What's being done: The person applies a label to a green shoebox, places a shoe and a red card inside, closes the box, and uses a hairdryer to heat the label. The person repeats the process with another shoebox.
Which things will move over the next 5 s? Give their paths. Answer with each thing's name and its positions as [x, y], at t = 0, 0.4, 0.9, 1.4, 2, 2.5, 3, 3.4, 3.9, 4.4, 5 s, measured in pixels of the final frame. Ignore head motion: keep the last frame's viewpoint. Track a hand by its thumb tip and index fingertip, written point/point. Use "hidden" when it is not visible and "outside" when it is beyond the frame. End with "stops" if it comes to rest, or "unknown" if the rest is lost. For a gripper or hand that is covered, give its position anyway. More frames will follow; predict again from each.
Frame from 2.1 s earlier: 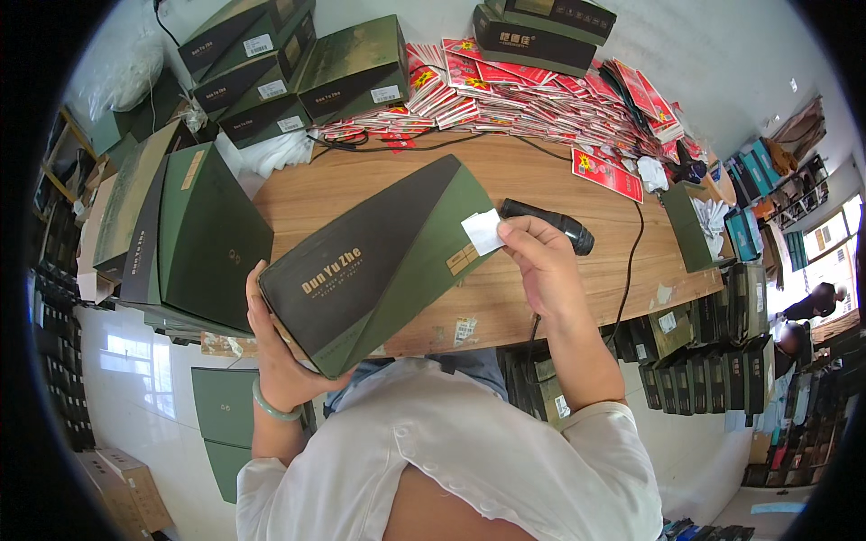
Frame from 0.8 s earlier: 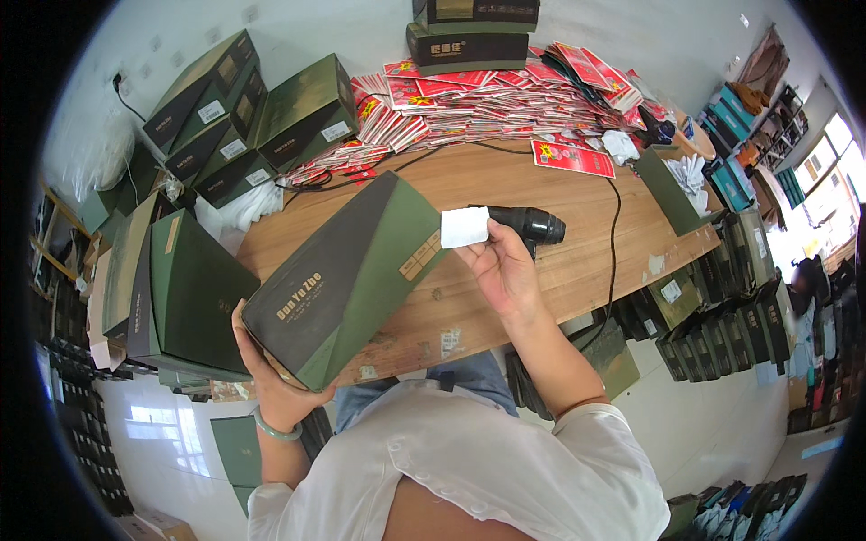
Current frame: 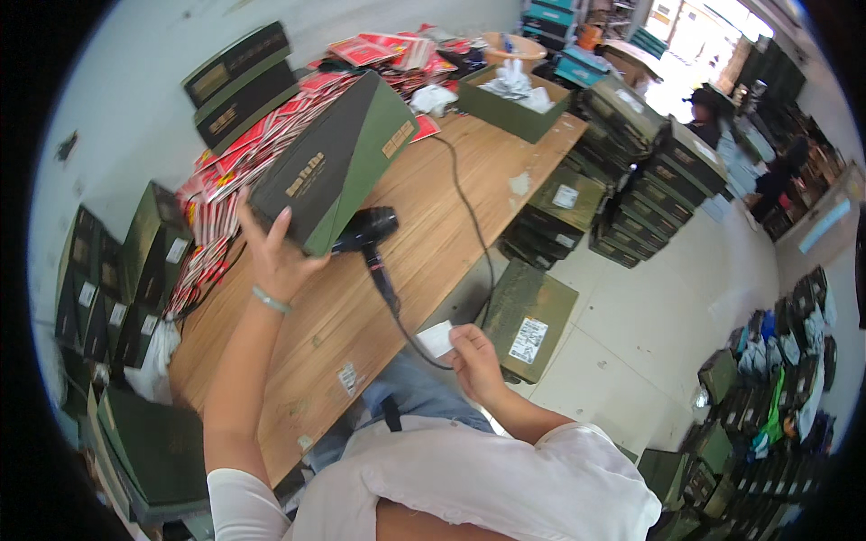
worn green shoebox with shipping sticker: [332, 162] [380, 150] stops
white barcode label: [436, 339] [443, 339] [334, 417] [329, 447] [333, 452] [318, 463] [332, 465] [335, 468] [334, 468] [337, 468] [341, 471]
left hand: [327, 246]/[284, 202] [400, 288]/[385, 254] [323, 439]/[334, 411] [315, 457]/[319, 443] [339, 465]/[339, 450] [324, 474]/[328, 462] [332, 476]/[343, 472] [336, 478]/[348, 475] [333, 478]/[346, 476] [338, 478]/[349, 478] [342, 481]/[352, 483]
right hand: [456, 333]/[450, 335] [460, 337]/[453, 338] [349, 406]/[345, 411] [342, 430]/[343, 436] [340, 443]/[351, 448] [345, 428]/[337, 434] [350, 469]/[348, 467] [350, 471]/[346, 470] [356, 471]/[346, 471] [357, 473]/[353, 469] [363, 477]/[360, 468]

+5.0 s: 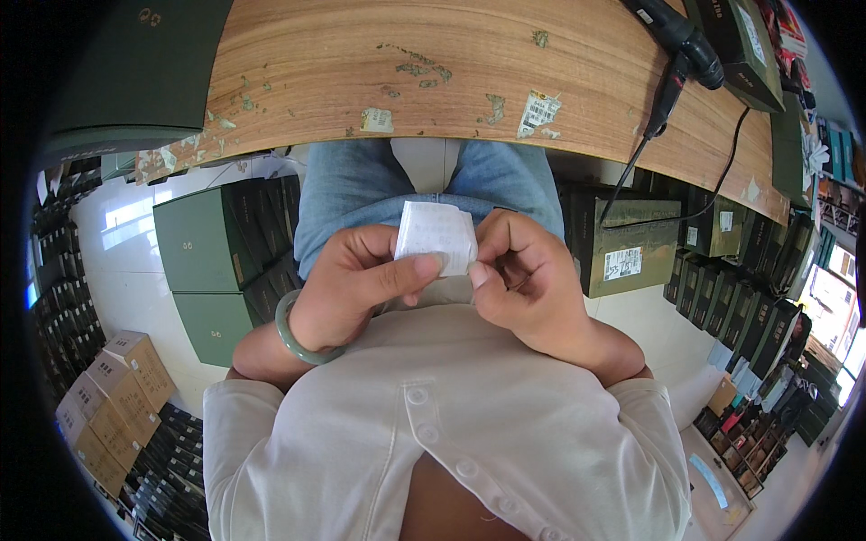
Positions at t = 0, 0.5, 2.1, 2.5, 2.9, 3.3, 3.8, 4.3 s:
white barcode label: [437, 237] [433, 241] [451, 176] [458, 154] [445, 173] [464, 199] [440, 210] [398, 130]
left hand: [427, 260]/[435, 274] [421, 265]/[427, 281] [405, 188]/[430, 214] [425, 182]/[429, 216] [412, 189]/[407, 222] [387, 179]/[413, 237] [416, 191]/[383, 170] [332, 129]/[317, 132]
right hand: [463, 279]/[479, 262] [460, 286]/[478, 270] [464, 172]/[503, 93] [466, 207]/[477, 172] [453, 178]/[487, 188] [490, 139]/[502, 138] [418, 163]/[395, 136] [407, 149]/[397, 113]

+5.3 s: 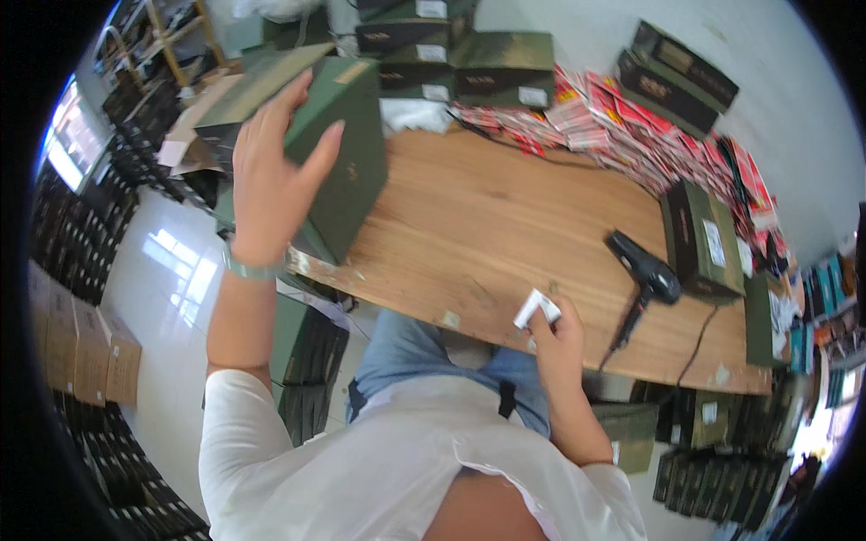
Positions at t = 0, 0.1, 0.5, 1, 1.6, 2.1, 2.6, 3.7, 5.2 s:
white barcode label: [537, 310] [533, 315] [556, 329] [612, 285] [583, 201] [581, 193] [582, 198] [586, 200] [572, 208]
green and black shoebox: [332, 156] [312, 159] [311, 159] [413, 174] [486, 205] [482, 204] [483, 207] [480, 205] [495, 198]
left hand: [333, 129]/[309, 75] [311, 96]/[271, 33] [312, 130]/[284, 76] [374, 195]/[417, 83] [514, 259]/[589, 182] [502, 283]/[558, 214] [498, 280]/[550, 215] [505, 281]/[561, 209] [510, 245]/[532, 237]
right hand: [530, 307]/[533, 307] [525, 312]/[531, 310] [544, 317]/[553, 319] [597, 273]/[595, 277] [569, 206]/[575, 216] [561, 213]/[570, 214] [567, 215]/[579, 224] [572, 211]/[583, 223] [561, 275]/[588, 202]

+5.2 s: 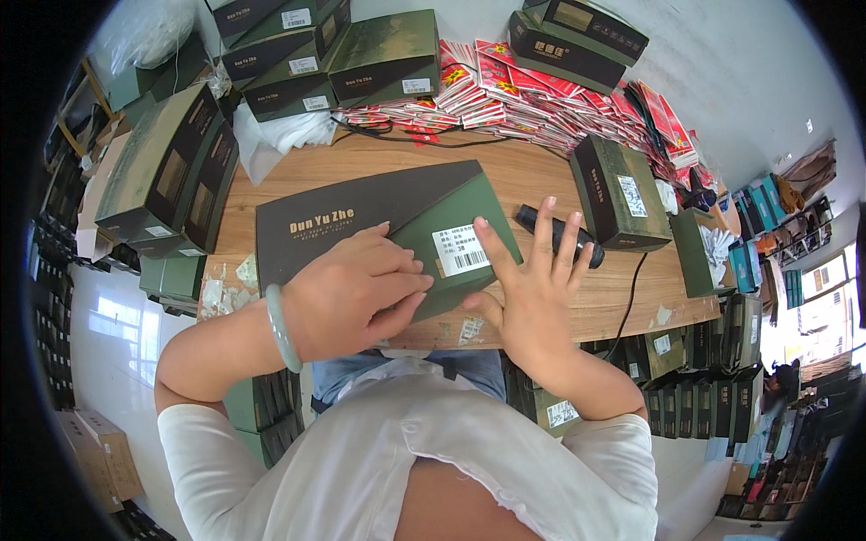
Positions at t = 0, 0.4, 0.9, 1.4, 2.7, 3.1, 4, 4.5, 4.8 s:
left hand: [406, 300]/[424, 288] [404, 295]/[423, 283] [408, 300]/[423, 290] [406, 297]/[418, 286] [409, 305]/[448, 242] [403, 306]/[447, 258] stops
right hand: [468, 299]/[482, 226] [519, 269]/[557, 205] [452, 304]/[490, 212] [373, 221]/[410, 128] [480, 286]/[477, 223] [482, 285]/[483, 243] [489, 277]/[500, 218] [486, 275]/[492, 240] [487, 274]/[495, 234]

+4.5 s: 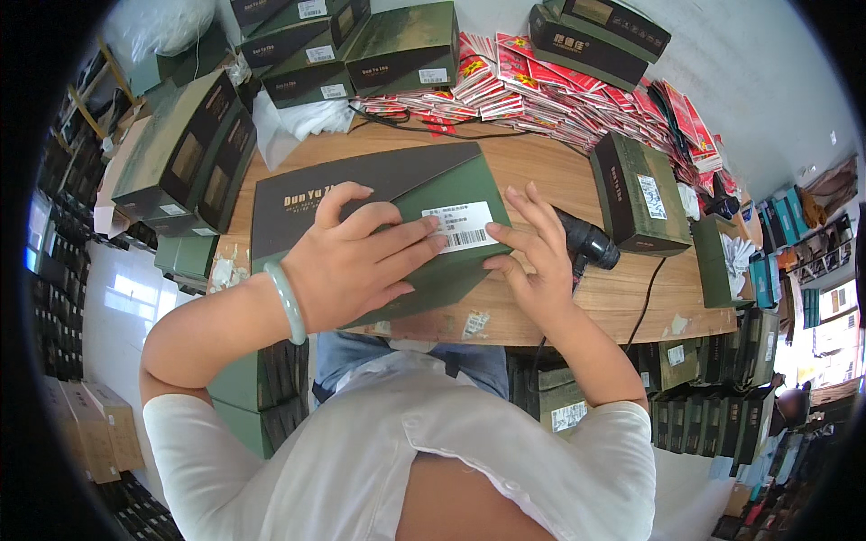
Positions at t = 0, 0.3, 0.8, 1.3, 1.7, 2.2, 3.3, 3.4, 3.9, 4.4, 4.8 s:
white barcode label: [460, 227] [461, 225] [473, 234] [459, 375] [445, 412] [425, 370] [146, 178] [134, 197] [130, 200] [132, 194] [134, 186]
green and black shoebox: [382, 230] [382, 232] [390, 235] [387, 314] [392, 328] [395, 285] [151, 130] [144, 141] [141, 142] [144, 135] [146, 128]
left hand: [396, 287]/[438, 239] [395, 292]/[437, 240] [274, 280]/[264, 232] [269, 385]/[248, 303] [283, 389]/[272, 328] [264, 308]/[266, 280] [271, 260]/[263, 252] [273, 260]/[264, 252] stops
right hand: [484, 265]/[490, 228] [487, 264]/[493, 222] [495, 239]/[486, 212] [491, 407]/[500, 322] [539, 335]/[459, 342] [479, 307]/[443, 301] [131, 112]/[155, 91] [125, 148]/[129, 116] [128, 150]/[122, 133] [130, 145]/[126, 128] [131, 142]/[128, 120]

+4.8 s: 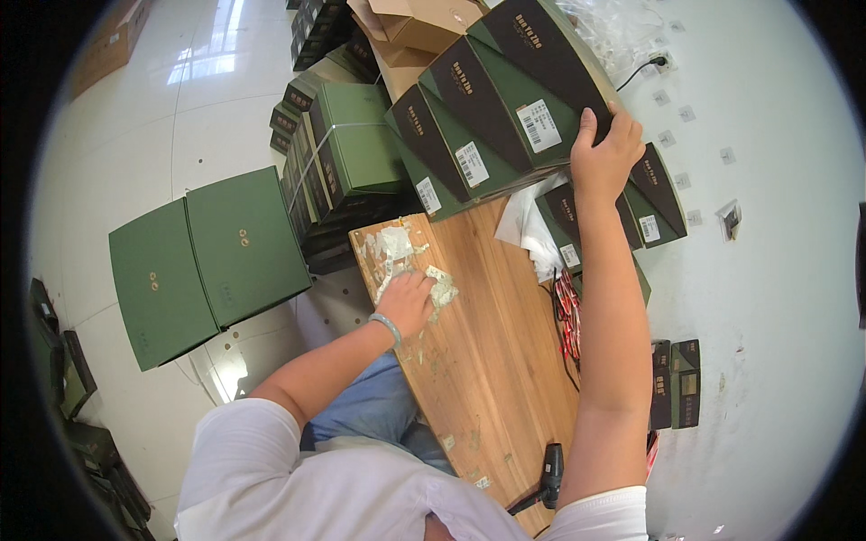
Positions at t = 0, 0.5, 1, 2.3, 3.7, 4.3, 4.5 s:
worn green shoebox with shipping sticker: [591, 479] [591, 479] [591, 479] [591, 479] [591, 479] [599, 478] [607, 456]
green and black shoebox: [248, 246] [248, 246] [247, 246] [249, 233] [382, 331] [498, 373] [490, 370]
black hairdryer: [551, 477] [551, 477] [551, 477] [551, 477] [548, 523] [553, 529] [553, 529]
left hand: [428, 301]/[433, 283] [416, 293]/[424, 281] [281, 316]/[266, 290] [288, 287]/[280, 282] [504, 357]/[467, 316] [487, 406]/[465, 389] [466, 409]/[442, 391]
right hand: [587, 112]/[611, 104] [471, 318]/[506, 293] [461, 411]/[475, 395] [461, 411]/[474, 396] [520, 529]/[527, 529] [561, 476]/[563, 496] [564, 467]/[580, 496]

